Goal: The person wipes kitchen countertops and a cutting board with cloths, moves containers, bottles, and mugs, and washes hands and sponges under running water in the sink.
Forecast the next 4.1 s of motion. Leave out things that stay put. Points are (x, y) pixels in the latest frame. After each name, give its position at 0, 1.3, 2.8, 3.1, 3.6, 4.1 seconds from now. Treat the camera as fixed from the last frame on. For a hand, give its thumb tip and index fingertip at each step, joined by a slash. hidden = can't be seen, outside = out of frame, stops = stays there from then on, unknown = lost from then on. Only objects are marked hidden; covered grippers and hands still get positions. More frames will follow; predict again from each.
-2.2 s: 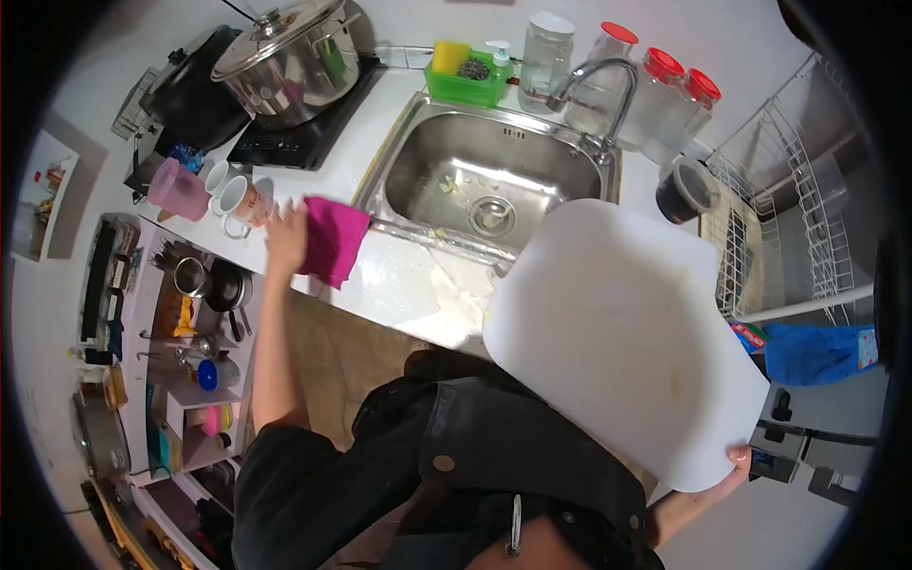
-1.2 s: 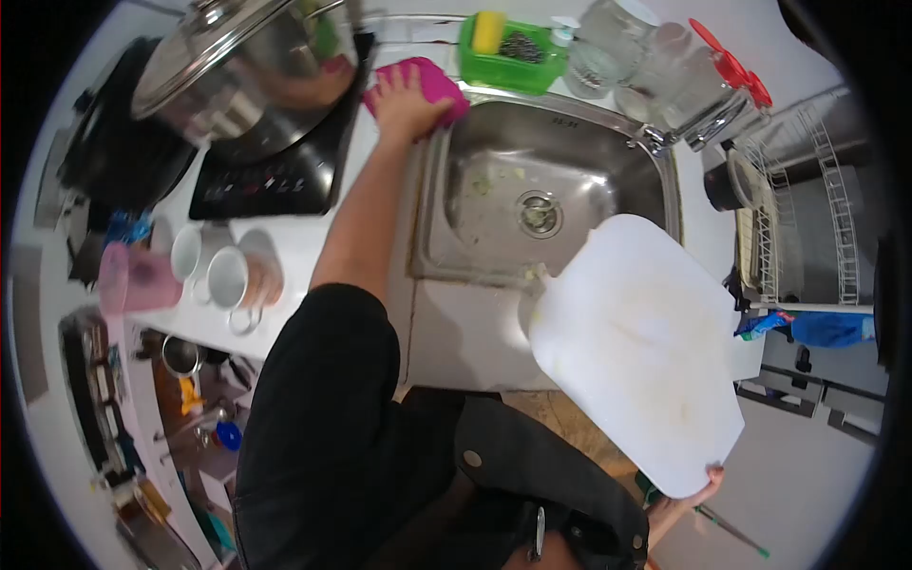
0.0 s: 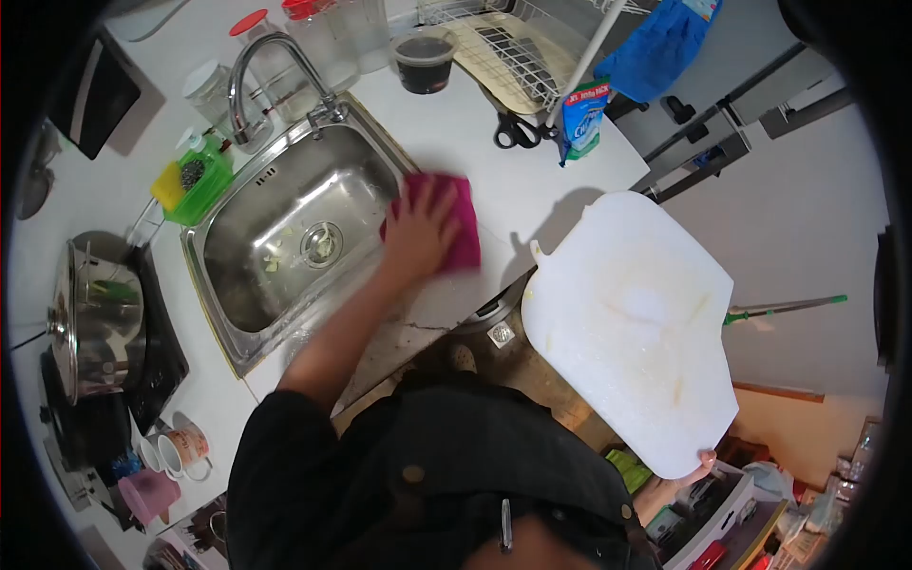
magenta cleaning cloth: (435, 224) (366, 160) (183, 264) (194, 331) (179, 343) (223, 264)
white cutting board: (633, 331) (561, 330) (349, 292) (325, 316) stops
left hand: (456, 225)/(451, 190) (368, 148)/(360, 149) (191, 261)/(174, 263) (173, 327)/(187, 300) (179, 323)/(187, 330) (225, 277)/(227, 278)
right hand: (701, 458)/(704, 418) (667, 442)/(664, 404) (374, 250)/(385, 217) (190, 265)/(177, 272) (133, 327)/(134, 324) (186, 235)/(198, 249)

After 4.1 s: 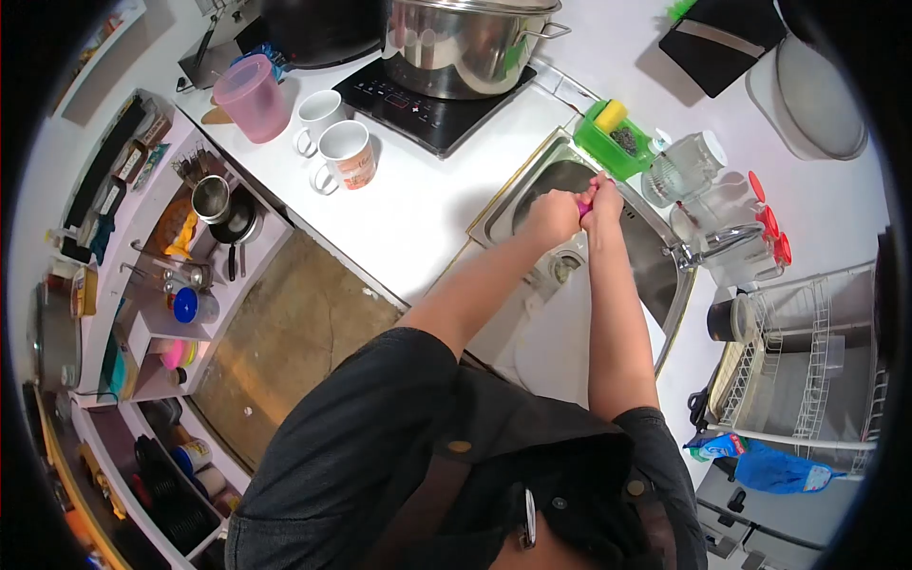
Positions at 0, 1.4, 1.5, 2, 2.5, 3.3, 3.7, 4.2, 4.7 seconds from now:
magenta cleaning cloth: (584, 208) (639, 174) (631, 180) (588, 180) (529, 182) (163, 338) (194, 262) (189, 125) (155, 187)
teal spork packet: (151, 161) (151, 161) (151, 161) (151, 161) (151, 161) (151, 161) (151, 161) (149, 177) (100, 239)
left hand: (575, 212)/(569, 212) (653, 244)/(646, 232) (638, 245)/(630, 233) (617, 255)/(619, 246) (506, 256)/(500, 225) (123, 340)/(128, 341) (114, 250)/(117, 244) (136, 182)/(135, 180) (93, 243)/(92, 244)
right hand: (604, 164)/(592, 178) (580, 117)/(618, 135) (575, 125)/(606, 146) (555, 151)/(567, 174) (519, 168)/(534, 183) (177, 311)/(179, 312) (146, 240)/(147, 247) (144, 123)/(149, 125) (126, 197)/(133, 175)

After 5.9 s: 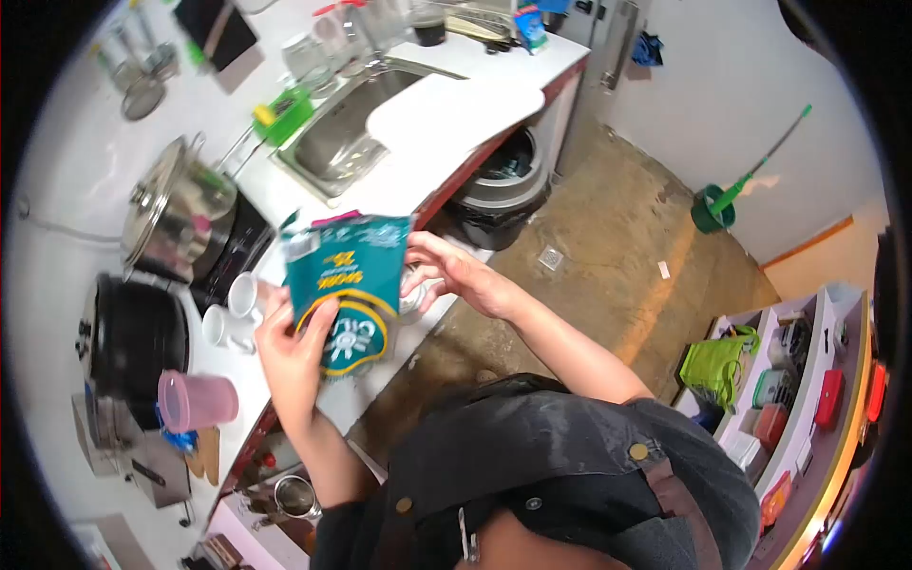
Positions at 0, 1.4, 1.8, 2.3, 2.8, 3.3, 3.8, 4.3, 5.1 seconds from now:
left hand: (332, 306)/(329, 301) (568, 50)/(554, 49) outside outside outside outside outside outside (495, 10)/(496, 20)
right hand: (435, 256)/(393, 245) (646, 42)/(641, 41) (640, 9)/(643, 9) outside outside outside outside outside (599, 43)/(591, 38)

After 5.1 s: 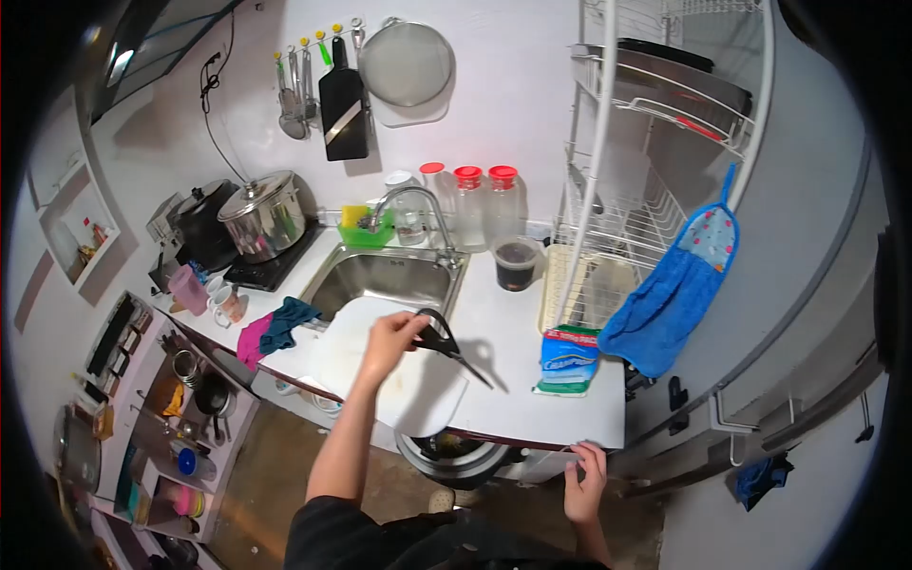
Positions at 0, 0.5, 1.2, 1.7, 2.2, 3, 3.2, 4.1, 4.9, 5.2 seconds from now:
black scissors: (446, 343) (276, 182) (314, 54) hidden hidden hidden hidden hidden hidden hidden
pink plastic pitcher with utensils: (188, 288) (188, 288) (188, 288) (188, 288) (188, 288) (188, 288) (188, 288) (187, 304) (201, 296) (244, 288)
left hand: (423, 316)/(424, 327) (261, 156)/(262, 160) (304, 41)/(305, 43) (305, 77)/(304, 73) unknown
right hand: (571, 465)/(575, 449) (478, 374)/(480, 366) (419, 420)/(428, 409) (418, 443)/(432, 436) unknown

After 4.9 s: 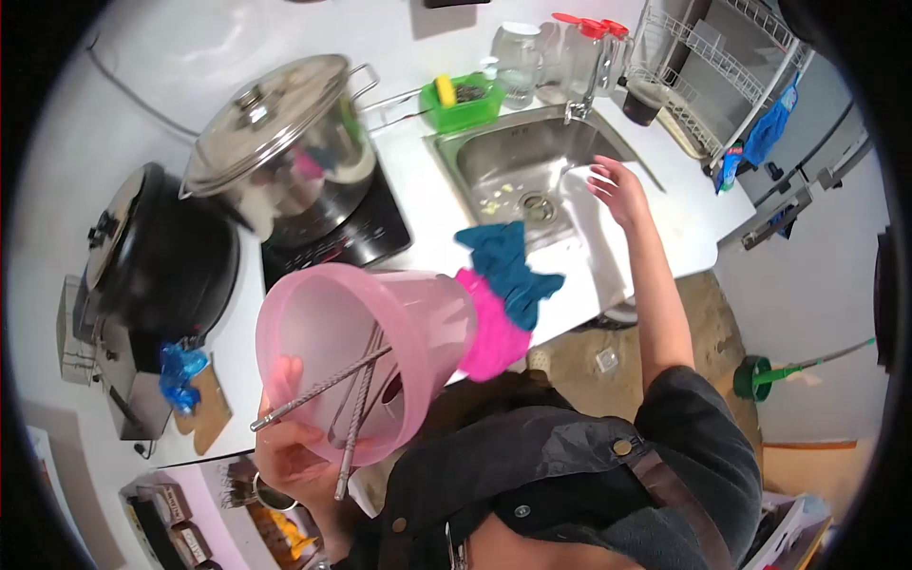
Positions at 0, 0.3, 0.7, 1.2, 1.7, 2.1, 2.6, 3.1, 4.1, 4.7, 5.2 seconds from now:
pink plastic pitcher with utensils: (365, 356) (452, 259) (483, 209) (522, 164) (568, 165) (564, 174) stops
crumpled blue plastic bag: (181, 375) (181, 375) (181, 375) (181, 375) (181, 375) (181, 375) (181, 375) (181, 368) (616, 331) hidden hidden
left hand: (371, 428)/(308, 425) (513, 272)/(481, 276) (565, 214)/(542, 210) (547, 172)/(537, 161) (585, 172)/(577, 162) (473, 219)/(466, 208) (262, 432)/(251, 426) (181, 399)/(156, 404) (338, 439)/(323, 418) (388, 369)/(328, 369) (323, 369)/(317, 355)
right hand: (605, 161)/(595, 158) (575, 110)/(573, 113) (565, 115)/(563, 116) (659, 229)/(658, 192) (671, 244)/(673, 203) (669, 241)/(669, 202) (607, 233)/(600, 202) (477, 376)/(469, 350) (630, 332)/(622, 328) (631, 271)/(623, 267) (596, 336)/(589, 331)

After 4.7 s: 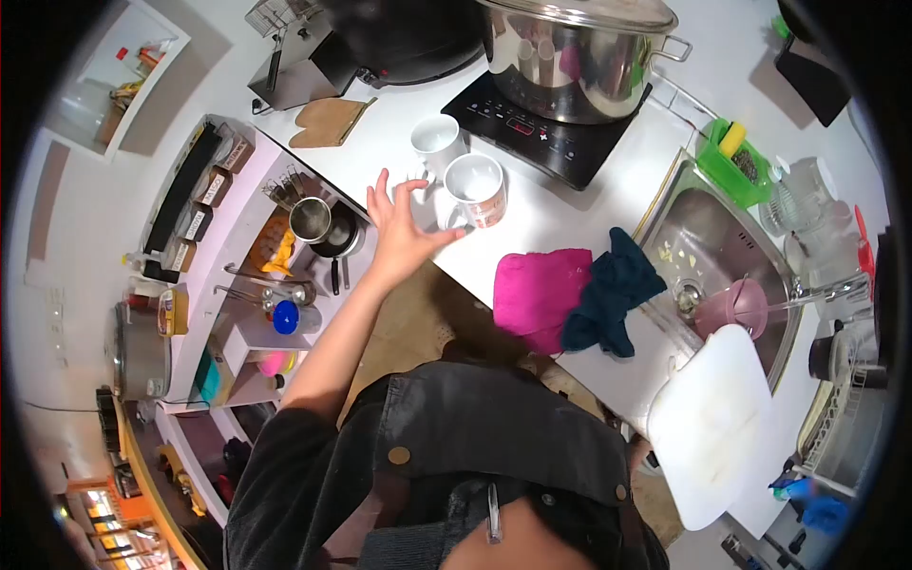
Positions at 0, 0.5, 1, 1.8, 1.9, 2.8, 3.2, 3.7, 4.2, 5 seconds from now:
dark teal cloth: (613, 294) (613, 294) (613, 294) (621, 273) (630, 284) (693, 287) (549, 221) (281, 173) (237, 228) (182, 302)
white mug with orange print: (475, 190) (462, 183) (303, 187) (262, 171) (285, 156) (326, 131) (327, 158) (221, 211) hidden hidden
white mug: (437, 142) (437, 140) (325, 145) (292, 141) (322, 129) (378, 112) (377, 118) hidden hidden hidden
yellow ice cream tub: (172, 312) (172, 312) (172, 312) (172, 312) (172, 312) (172, 312) (172, 312) (172, 312) (172, 312) (166, 357)
left hand: (456, 234)/(421, 184) (423, 184)/(432, 172) (299, 171)/(301, 169) (273, 167)/(269, 168) (296, 153)/(295, 154) (357, 146)/(360, 136) (368, 164)/(368, 139) (200, 290)/(202, 280) (168, 337)/(181, 346) (164, 383)/(171, 379)
right hand: (671, 429)/(672, 419) (595, 422)/(598, 414) (497, 375)/(499, 365) (561, 279)/(571, 266) (583, 292)/(599, 283) (658, 234)/(695, 211) (440, 131)/(463, 109) (214, 182)/(223, 168) (212, 232)/(207, 227) (167, 318)/(163, 303)

